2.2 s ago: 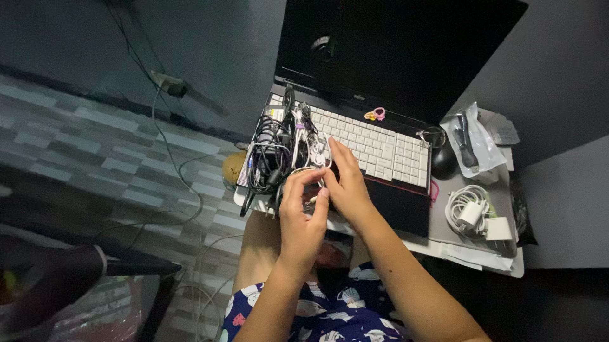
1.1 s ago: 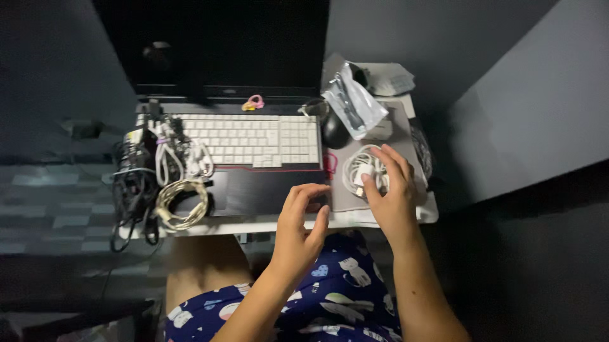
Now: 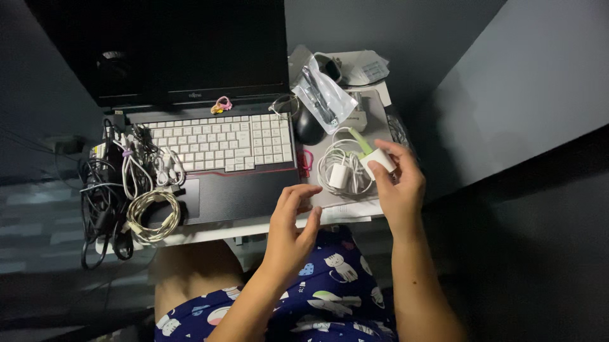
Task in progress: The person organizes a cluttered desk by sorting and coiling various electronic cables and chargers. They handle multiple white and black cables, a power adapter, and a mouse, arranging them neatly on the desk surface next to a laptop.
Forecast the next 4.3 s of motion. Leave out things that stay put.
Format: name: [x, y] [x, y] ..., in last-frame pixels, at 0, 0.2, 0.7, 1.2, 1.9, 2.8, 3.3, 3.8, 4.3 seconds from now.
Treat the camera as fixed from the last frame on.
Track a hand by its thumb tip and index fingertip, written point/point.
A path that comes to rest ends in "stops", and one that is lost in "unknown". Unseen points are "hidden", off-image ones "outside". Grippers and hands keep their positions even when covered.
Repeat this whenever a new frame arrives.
small bundled thin white cable: [359, 179] [359, 179] [359, 179] [359, 179] [363, 169] [364, 171] [318, 195] [308, 202] [309, 202]
right hand: [372, 164]/[379, 143] [373, 161]/[383, 143] [370, 158]/[370, 148] [374, 162]/[378, 159] [366, 171]/[371, 173] [384, 161]/[373, 164] [338, 186]/[335, 195] [343, 184]/[346, 177] [352, 188]/[352, 178]

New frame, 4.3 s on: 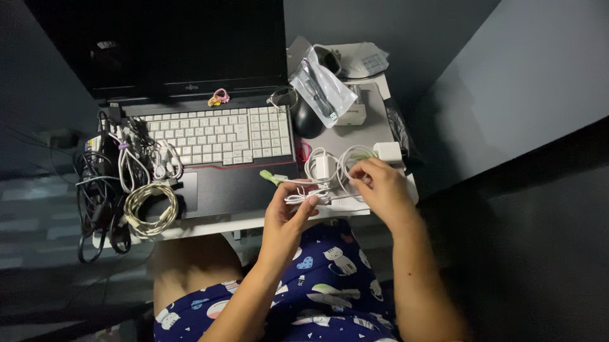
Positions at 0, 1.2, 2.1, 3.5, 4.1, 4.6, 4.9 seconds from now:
small bundled thin white cable: [308, 197] [306, 200] [244, 193] [120, 168] stops
left hand: [315, 198]/[310, 187] [316, 204]/[304, 176] [256, 197]/[235, 171] [138, 213]/[128, 196] [163, 207]/[157, 191] [187, 201]/[183, 185] [198, 199]/[196, 186]
right hand: [351, 183]/[352, 174] [344, 163]/[345, 153] [271, 204]/[270, 190] [165, 175]/[160, 165] [230, 100]/[223, 91] [239, 89]/[235, 88] [235, 92]/[228, 88]

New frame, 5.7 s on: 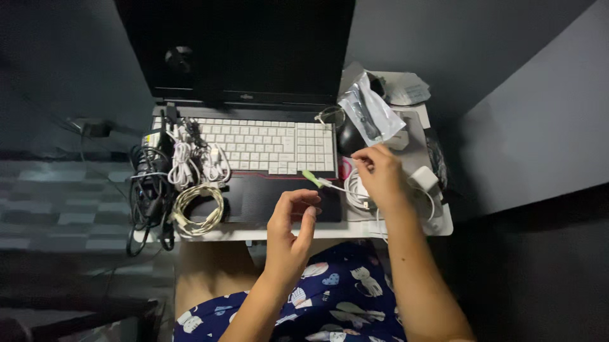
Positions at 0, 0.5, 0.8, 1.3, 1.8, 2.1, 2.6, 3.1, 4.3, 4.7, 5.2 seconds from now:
plastic pouch with black strap: [368, 109] [368, 109] [368, 109] [368, 109] [368, 109] [371, 109] [373, 157] [323, 215] [292, 222] [291, 222] [301, 224]
wire-framed eyeglasses: [331, 116] [331, 116] [331, 116] [331, 116] [331, 116] [331, 116] [331, 116] [331, 116] [337, 116] [351, 96] [376, 91]
left hand: [313, 209]/[316, 196] [323, 212]/[324, 199] [323, 212]/[325, 199] [319, 212]/[321, 198] [319, 212]/[321, 198] [318, 213]/[320, 199] [321, 211]/[322, 195] [303, 207]/[308, 177] [300, 212]/[304, 191] [301, 210]/[305, 190] [308, 211]/[311, 191]
right hand: [357, 161]/[355, 155] [375, 162]/[372, 150] [377, 173]/[371, 160] [382, 169]/[382, 153] [390, 164]/[395, 145] [390, 128]/[401, 116] [385, 166]/[387, 166] [341, 254]/[344, 253] [348, 107]/[346, 105] [357, 96]/[359, 91] [395, 89]/[396, 86]

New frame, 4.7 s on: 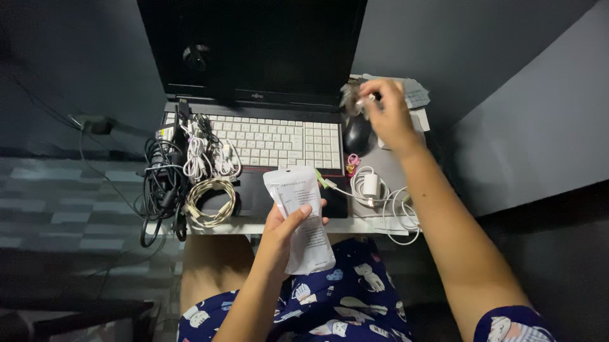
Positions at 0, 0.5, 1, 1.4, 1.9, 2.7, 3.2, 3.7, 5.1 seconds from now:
plastic pouch with black strap: [299, 219] [307, 221] [310, 222] [312, 222] [309, 224] [302, 214] [295, 203] [295, 202] [375, 79]
wire-framed eyeglasses: [356, 99] [379, 95] [364, 106] stops
left hand: [306, 208]/[309, 189] [313, 209]/[315, 191] [317, 209]/[320, 192] [319, 211]/[322, 194] [317, 212]/[322, 195] [295, 205]/[306, 191] [287, 200]/[300, 189] [288, 199]/[301, 188] [321, 209]/[324, 181]
right hand: [360, 100]/[362, 96] [395, 95]/[396, 92] [371, 103]/[373, 99] [357, 132]/[372, 130] [345, 142]/[369, 118] [325, 213]/[325, 188] [325, 218]/[315, 198] [341, 192]/[336, 181] [398, 75]/[399, 69]

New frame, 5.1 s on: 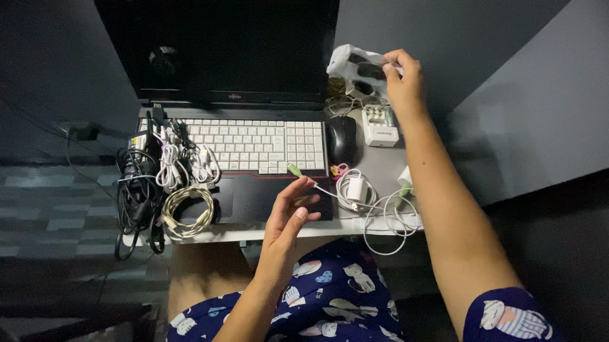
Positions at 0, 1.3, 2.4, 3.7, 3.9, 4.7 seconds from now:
white charger with green cable protectors: [406, 178] [406, 178] [406, 178] [406, 178] [406, 178] [417, 188]
plastic pouch with black strap: [362, 71] [364, 83] [368, 87] stops
left hand: [304, 211]/[307, 181] [307, 211]/[309, 187] [319, 218]/[318, 192] [330, 224]/[334, 205] [328, 224]/[333, 204] [333, 226]/[336, 205]
right hand: [386, 66]/[386, 60] [368, 96]/[367, 69] [370, 209]/[374, 198] [340, 204]/[355, 179] [339, 201]/[353, 175] [417, 200]/[411, 176]

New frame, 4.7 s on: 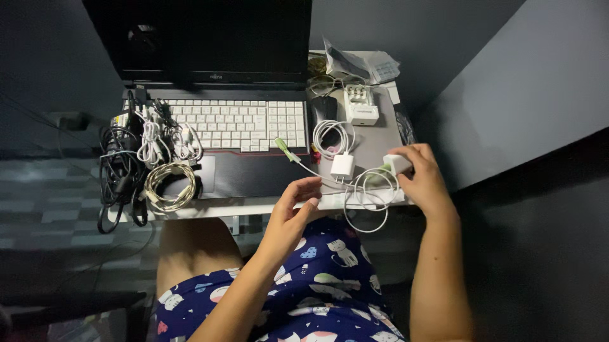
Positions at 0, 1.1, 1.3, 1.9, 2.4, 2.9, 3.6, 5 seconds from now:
white charger with green cable protectors: [397, 163] [321, 202] [298, 207] [242, 237] [271, 214] [254, 212] [255, 237] [192, 206]
left hand: [316, 202]/[319, 182] [302, 202]/[309, 178] [291, 208]/[295, 179] [245, 218]/[260, 189] [107, 216]/[133, 185] [233, 257]/[253, 265] [235, 219]/[241, 197] [189, 196]/[198, 173]
right hand: [400, 177]/[393, 153] [332, 221]/[323, 183] [305, 230]/[297, 190] [272, 209]/[248, 204] [311, 172]/[280, 185] [300, 188]/[276, 181] [289, 201]/[254, 201] [277, 218]/[269, 180]

